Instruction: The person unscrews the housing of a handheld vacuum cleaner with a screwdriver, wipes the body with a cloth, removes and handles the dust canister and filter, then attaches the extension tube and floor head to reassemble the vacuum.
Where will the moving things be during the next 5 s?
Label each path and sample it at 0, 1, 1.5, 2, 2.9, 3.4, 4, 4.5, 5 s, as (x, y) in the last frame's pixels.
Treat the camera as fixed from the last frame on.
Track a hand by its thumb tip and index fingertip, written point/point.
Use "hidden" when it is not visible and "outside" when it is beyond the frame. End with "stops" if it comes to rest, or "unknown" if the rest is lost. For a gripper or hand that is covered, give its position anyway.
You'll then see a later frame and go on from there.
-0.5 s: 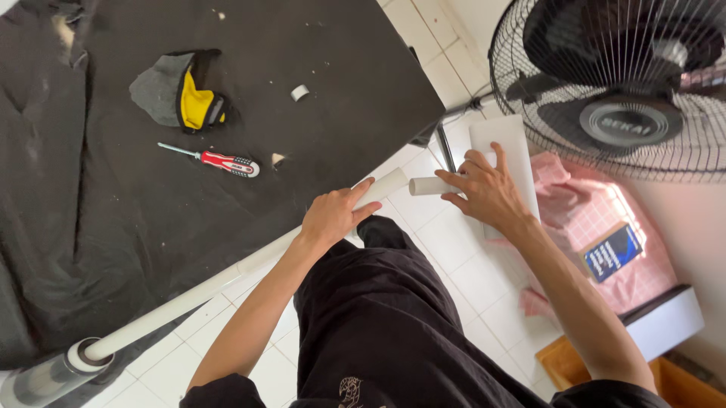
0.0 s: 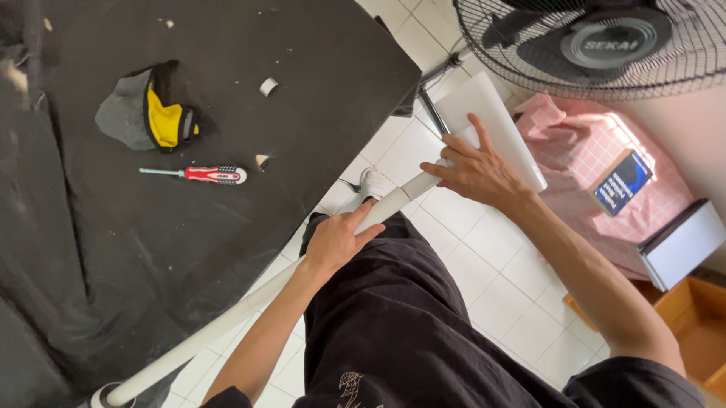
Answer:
white handheld vacuum with extension tube: (216, 330) (209, 327) (199, 322) (179, 301) (145, 307) (145, 307) (145, 307) (145, 307) (164, 298)
white vacuum floor head: (492, 133) (471, 140) (453, 125) (403, 65) (372, 55) (372, 55) (372, 55) hidden hidden
small white plastic clip: (268, 86) (268, 86) (268, 86) (268, 86) (254, 81) (257, 190) (126, 351) (42, 378) (11, 377)
left hand: (382, 227)/(371, 202) (379, 229)/(367, 207) (372, 206)/(358, 181) (340, 159)/(315, 127) (319, 257)/(306, 250) (265, 283)/(258, 274) (169, 399)/(169, 388) outside outside
right hand: (440, 187)/(422, 167) (419, 200)/(405, 180) (404, 173)/(388, 155) (356, 112)/(335, 98) (251, 84)/(230, 67) (261, 190)/(246, 176) (136, 344)/(117, 337) (45, 371)/(39, 366) (21, 369)/(8, 360)

